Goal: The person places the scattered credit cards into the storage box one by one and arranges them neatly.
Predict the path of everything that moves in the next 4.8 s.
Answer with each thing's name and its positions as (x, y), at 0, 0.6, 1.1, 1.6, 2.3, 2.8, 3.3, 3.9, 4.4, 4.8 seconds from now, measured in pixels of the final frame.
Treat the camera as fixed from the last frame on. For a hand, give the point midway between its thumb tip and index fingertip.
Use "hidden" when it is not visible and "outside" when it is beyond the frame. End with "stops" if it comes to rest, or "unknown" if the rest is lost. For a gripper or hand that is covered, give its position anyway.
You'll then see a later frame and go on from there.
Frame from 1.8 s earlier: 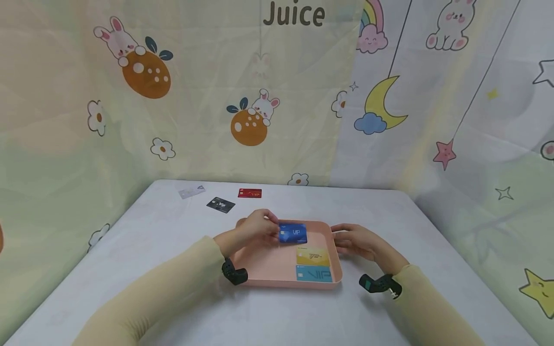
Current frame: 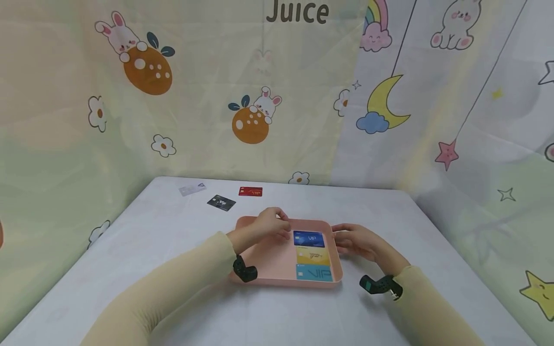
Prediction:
black VIP card: (222, 202) (222, 202) (222, 202) (222, 202) (224, 204) (225, 202) (224, 205) (226, 205) (226, 203) (237, 204)
left hand: (291, 225) (271, 213) (243, 197) (220, 194) (215, 197) (221, 203) (216, 204) (214, 203) (217, 203) (225, 201)

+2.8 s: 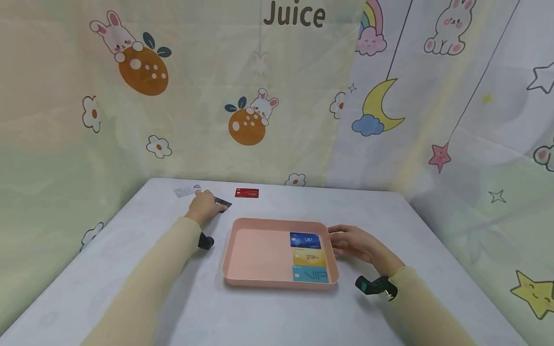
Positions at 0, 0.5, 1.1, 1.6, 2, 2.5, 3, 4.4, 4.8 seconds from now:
black VIP card: (222, 204) (221, 206) (223, 207) (223, 204) (234, 205) (252, 216) (268, 241) (271, 269) (271, 271)
left hand: (217, 205) (212, 205) (211, 204) (214, 204) (222, 203) (240, 213) (255, 235) (262, 265) (262, 268)

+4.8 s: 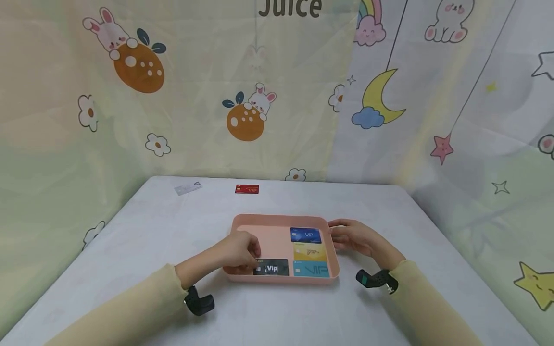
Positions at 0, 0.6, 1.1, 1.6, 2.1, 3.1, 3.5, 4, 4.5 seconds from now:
red VIP card: (247, 188) (247, 188) (247, 188) (247, 188) (247, 188) (241, 199) stops
left hand: (261, 264) (263, 258) (257, 224) (242, 201) (240, 198) (232, 202) stops

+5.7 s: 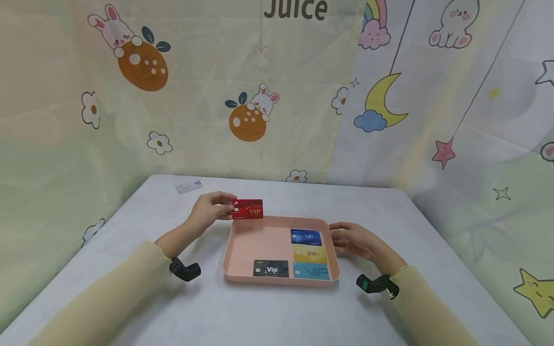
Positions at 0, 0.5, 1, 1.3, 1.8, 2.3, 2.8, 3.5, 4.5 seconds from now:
red VIP card: (248, 209) (256, 221) (262, 233) (264, 239) (265, 245) (268, 248) stops
left hand: (235, 202) (244, 215) (250, 224) (253, 228) (256, 235) (259, 240) (260, 240) (260, 238) (243, 220)

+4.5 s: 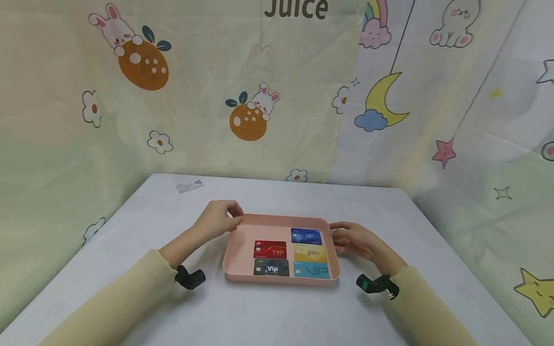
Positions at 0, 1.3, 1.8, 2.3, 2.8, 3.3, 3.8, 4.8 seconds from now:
left hand: (244, 219) (216, 210) (212, 209) (205, 206) (196, 206) (187, 204) (182, 202) (182, 199)

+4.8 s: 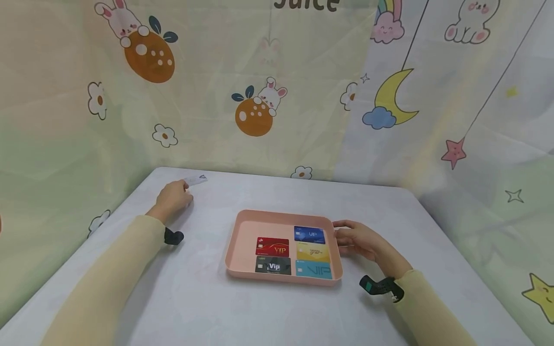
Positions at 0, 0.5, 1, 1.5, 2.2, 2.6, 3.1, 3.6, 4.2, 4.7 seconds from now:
silvery white card: (195, 180) (195, 180) (197, 183) (198, 189) (201, 190) (201, 191) (203, 192) (208, 194) (214, 195) (227, 196)
left hand: (187, 194) (188, 191) (191, 194) (184, 190) (189, 191) (190, 196) (190, 190) (194, 189) (201, 191) (213, 191)

